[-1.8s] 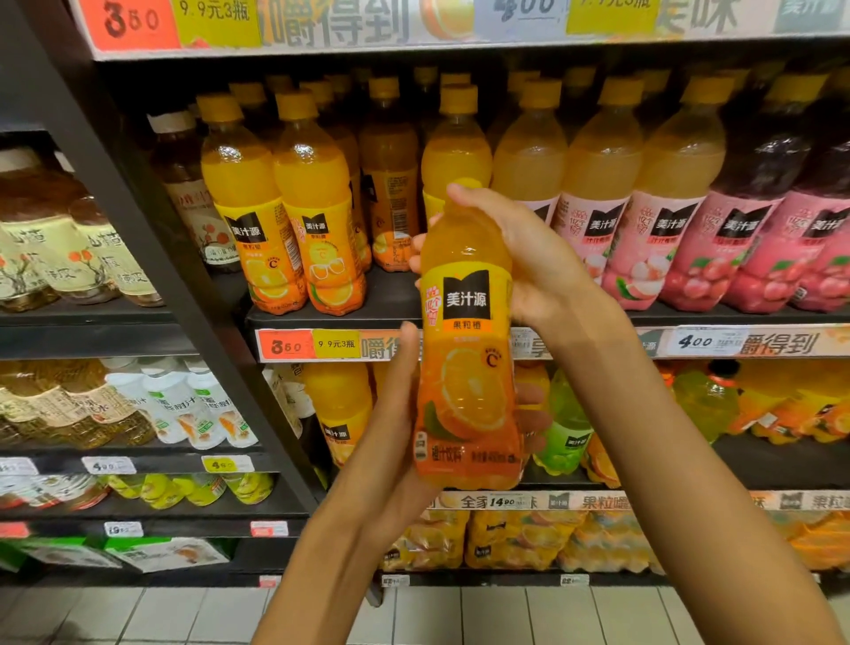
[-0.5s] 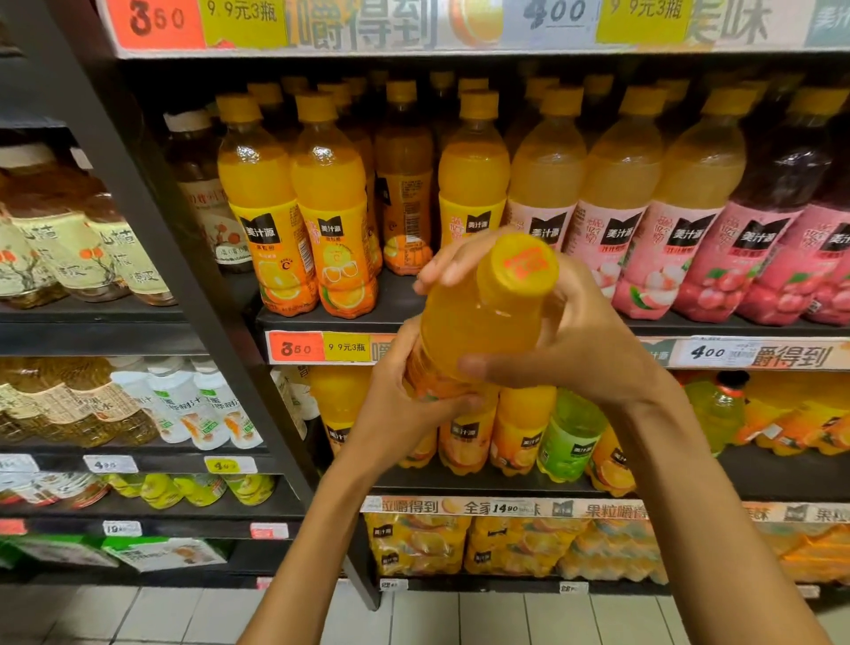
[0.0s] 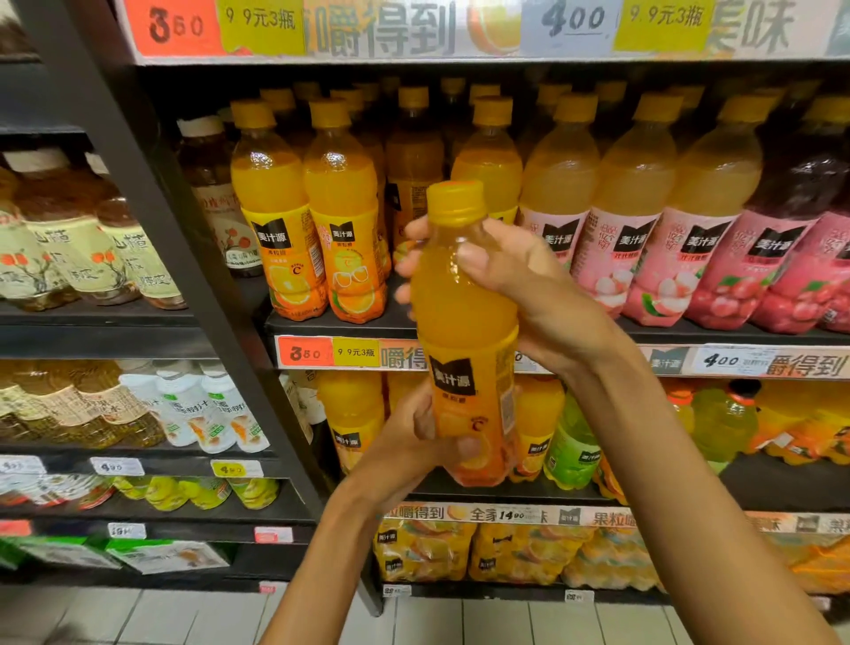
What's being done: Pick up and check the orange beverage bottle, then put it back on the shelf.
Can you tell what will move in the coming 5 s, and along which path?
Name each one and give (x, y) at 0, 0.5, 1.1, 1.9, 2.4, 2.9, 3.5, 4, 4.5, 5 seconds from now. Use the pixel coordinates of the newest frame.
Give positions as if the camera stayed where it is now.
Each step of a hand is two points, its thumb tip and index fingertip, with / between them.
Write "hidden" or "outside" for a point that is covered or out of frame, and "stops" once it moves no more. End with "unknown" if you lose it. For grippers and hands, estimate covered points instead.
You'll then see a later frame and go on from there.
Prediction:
orange juice bottle with yellow cap: (466, 339) (425, 272) (423, 231) (415, 215) stops
orange juice bottle with yellow cap: (489, 176) (489, 176) (489, 176) (489, 176) (489, 176) (503, 240) (700, 323) (745, 346) (744, 354) (752, 423)
left hand: (492, 448)/(483, 373) (460, 363)/(437, 312) (452, 327)/(393, 277) (430, 303)/(386, 277) (459, 306)/(419, 267) (515, 323)/(457, 262) (707, 375)/(659, 355) (657, 349)/(698, 382) (680, 364)/(727, 362) (802, 413)/(733, 382)
right hand: (440, 252)/(408, 229) (414, 215)/(415, 166) (383, 199)/(438, 152) (399, 194)/(440, 148) (462, 147)/(508, 155) (476, 194)/(488, 173) (648, 182)/(603, 205) (707, 188)/(654, 223) (688, 197)/(638, 224) (615, 262)/(557, 294)

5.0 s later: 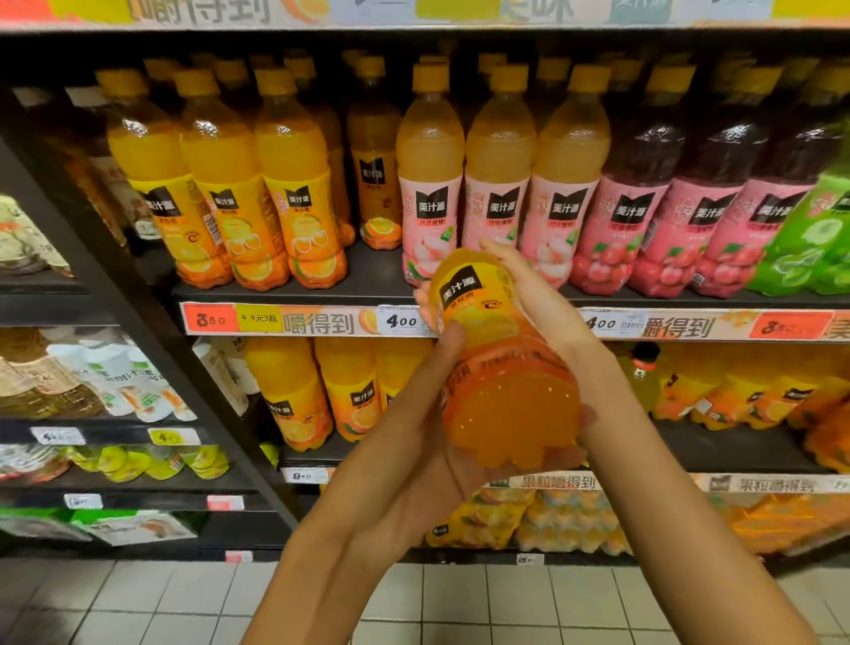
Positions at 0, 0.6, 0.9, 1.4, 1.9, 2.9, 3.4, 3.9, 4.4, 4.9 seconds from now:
orange juice bottle with yellow cap: (494, 352) (474, 337) (480, 320) (495, 330) (504, 328) (490, 337) (482, 322) (473, 321) (469, 348) (455, 345)
left hand: (481, 333)/(532, 328) (495, 404)/(503, 371) (500, 428)/(470, 344) (502, 400)/(471, 336) (534, 415)/(499, 349) (443, 344)/(512, 352) (469, 357)/(503, 344) (445, 340)/(513, 357) (481, 342)/(515, 346) (462, 402)/(511, 373)
right hand: (456, 224)/(424, 257) (458, 212)/(430, 221) (459, 283)/(443, 241) (470, 330)/(459, 281) (482, 216)/(456, 227) (496, 192)/(452, 215) (471, 183)/(454, 222) (457, 183)/(436, 206) (446, 228)/(414, 252) (435, 223)/(414, 242)

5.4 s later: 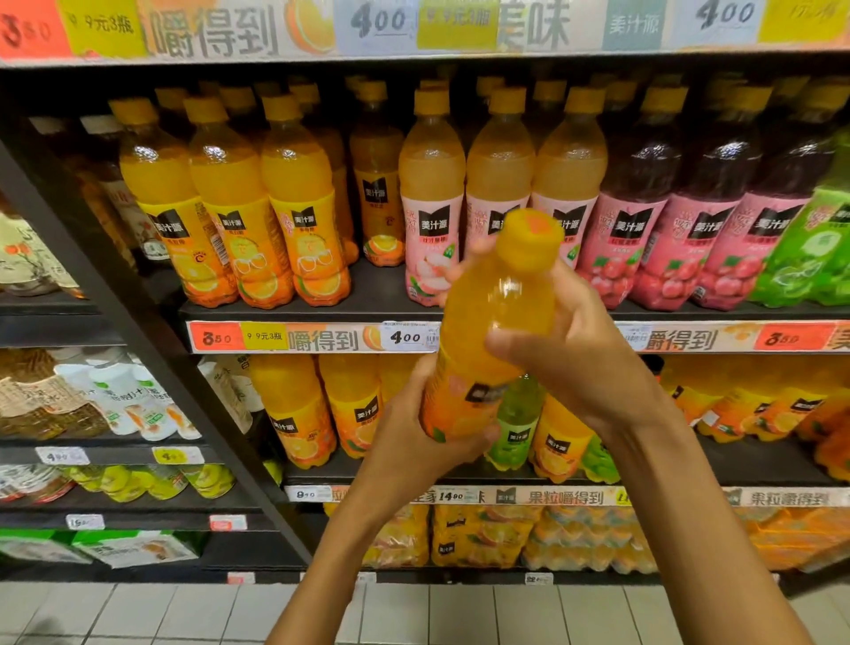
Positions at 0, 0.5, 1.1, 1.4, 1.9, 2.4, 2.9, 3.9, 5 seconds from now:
orange juice bottle with yellow cap: (491, 330) (510, 334) (487, 341) (485, 335) (481, 341) (508, 340) (491, 332) (474, 365) (474, 397)
left hand: (504, 431)/(476, 363) (512, 449)/(496, 379) (472, 390)/(507, 375) (461, 370)/(488, 360) (457, 378)/(503, 365) (509, 441)/(484, 366) (506, 463)/(496, 386) (441, 380)/(484, 377) (490, 391)/(507, 371)
right hand: (477, 332)/(471, 242) (532, 303)/(466, 239) (526, 204)/(468, 221) (481, 212)/(455, 233) (481, 223)/(442, 233) (484, 331)/(452, 248) (515, 215)/(440, 208) (464, 236)/(447, 256) (442, 304)/(420, 339)

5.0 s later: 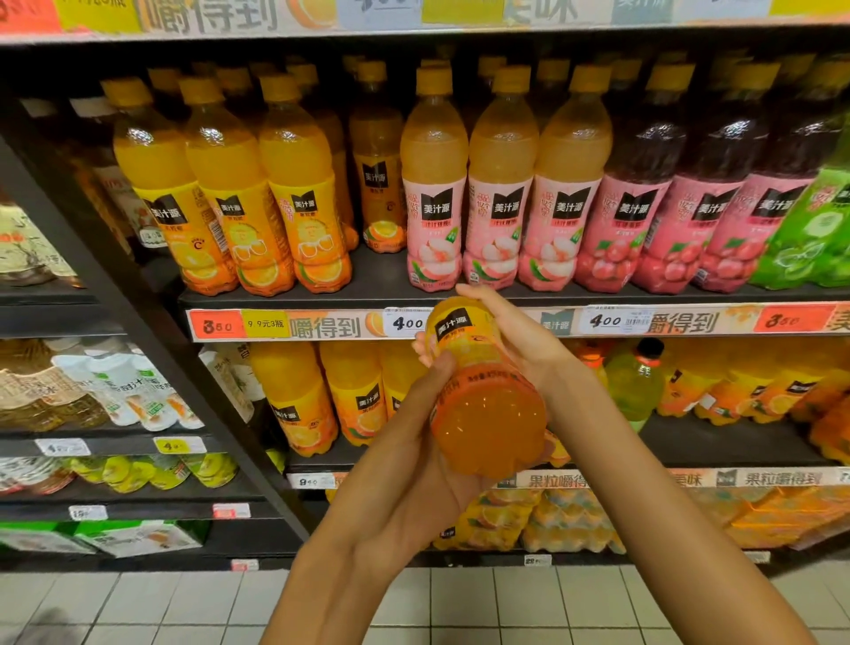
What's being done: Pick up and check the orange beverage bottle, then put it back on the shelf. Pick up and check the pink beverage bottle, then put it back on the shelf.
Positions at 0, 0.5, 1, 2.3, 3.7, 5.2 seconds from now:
orange juice bottle with yellow cap: (481, 379) (414, 279) (378, 194) (364, 183) (370, 187) (370, 187)
peach drink bottle with pink label: (434, 182) (434, 182) (434, 182) (434, 182) (473, 203) (477, 377)
left hand: (501, 371)/(514, 353) (447, 352)/(429, 310) (398, 278)/(363, 234) (399, 269)/(349, 253) (491, 309)/(444, 258) (468, 368)/(524, 369)
right hand: (446, 289)/(424, 325) (378, 211)/(387, 193) (347, 170)/(365, 119) (350, 168)/(394, 135) (454, 145)/(461, 118) (461, 278)/(447, 308)

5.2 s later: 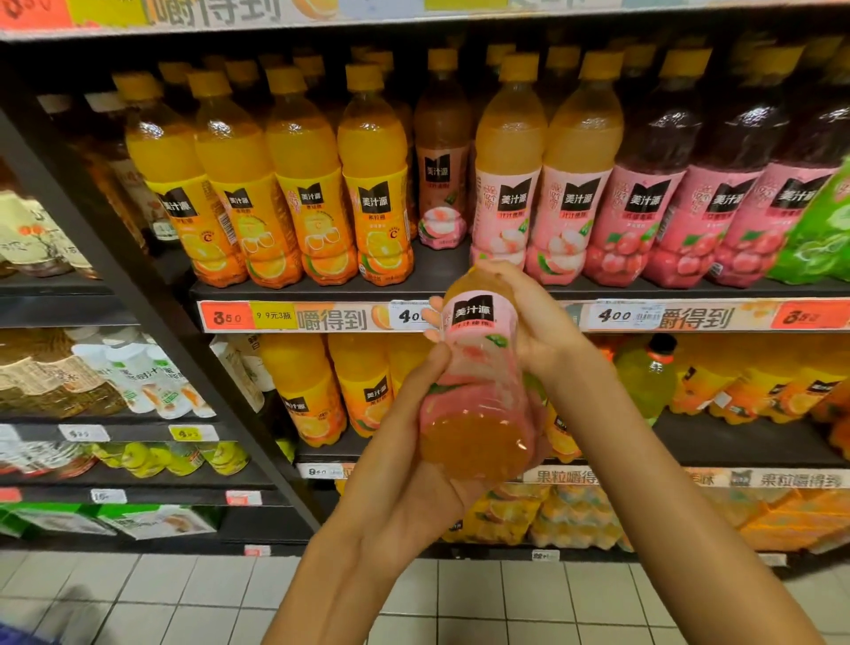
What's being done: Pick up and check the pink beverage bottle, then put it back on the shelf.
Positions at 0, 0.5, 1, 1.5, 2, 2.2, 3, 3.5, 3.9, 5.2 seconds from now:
peach drink bottle with pink label: (478, 370) (480, 379) (484, 314) (492, 317) (490, 325) (483, 332) (491, 345) (477, 352) (488, 379) (496, 314)
left hand: (466, 360)/(526, 362) (478, 381)/(527, 357) (507, 409)/(494, 361) (502, 365)/(481, 320) (518, 394)/(497, 345) (486, 360)/(502, 364) (450, 339)/(517, 363) (456, 341)/(514, 364) (479, 370)/(535, 351) (505, 393)/(482, 339)
right hand: (466, 271)/(451, 301) (456, 281)/(443, 311) (486, 213)/(455, 211) (462, 344)/(452, 269) (470, 239)/(456, 238) (497, 209)/(462, 230) (494, 190)/(457, 229) (475, 223)/(451, 234) (463, 277)/(458, 299) (465, 352)/(467, 255)

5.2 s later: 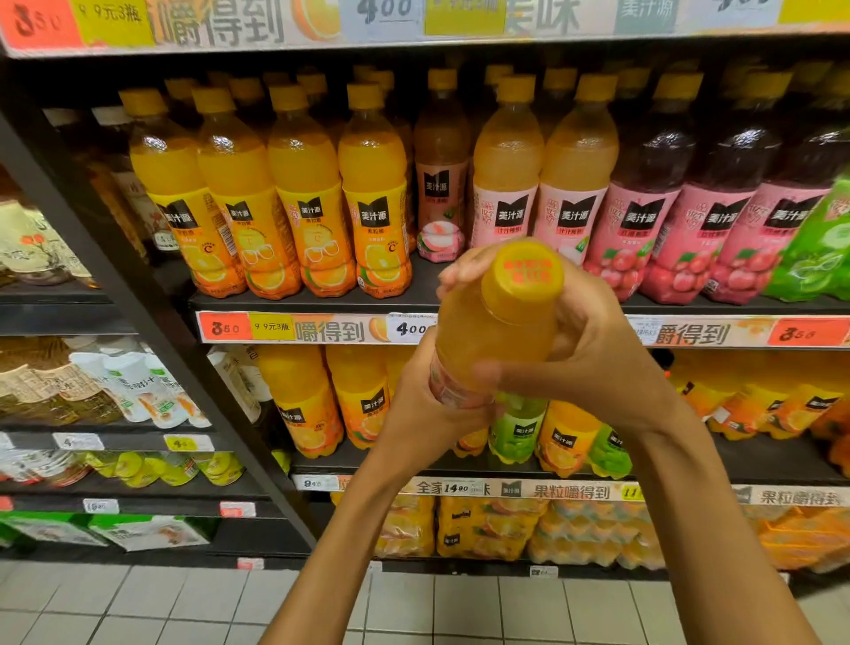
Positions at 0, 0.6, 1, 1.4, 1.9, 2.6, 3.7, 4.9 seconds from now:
peach drink bottle with pink label: (491, 330) (491, 316) (498, 328) (487, 325) (486, 309) (480, 301) (477, 312) (443, 207)
left hand: (501, 408)/(478, 353) (487, 377)/(490, 364) (454, 353)/(501, 361) (437, 342)/(506, 363) (489, 338)/(507, 350) (515, 412)/(484, 344) (438, 329)/(517, 352) (456, 294)/(422, 252)
right hand: (459, 368)/(462, 272) (490, 203)/(474, 224) (505, 203)/(470, 222) (498, 199)/(456, 211) (484, 176)/(462, 207) (464, 264)/(446, 200) (475, 185)/(453, 209) (408, 152)/(457, 126)

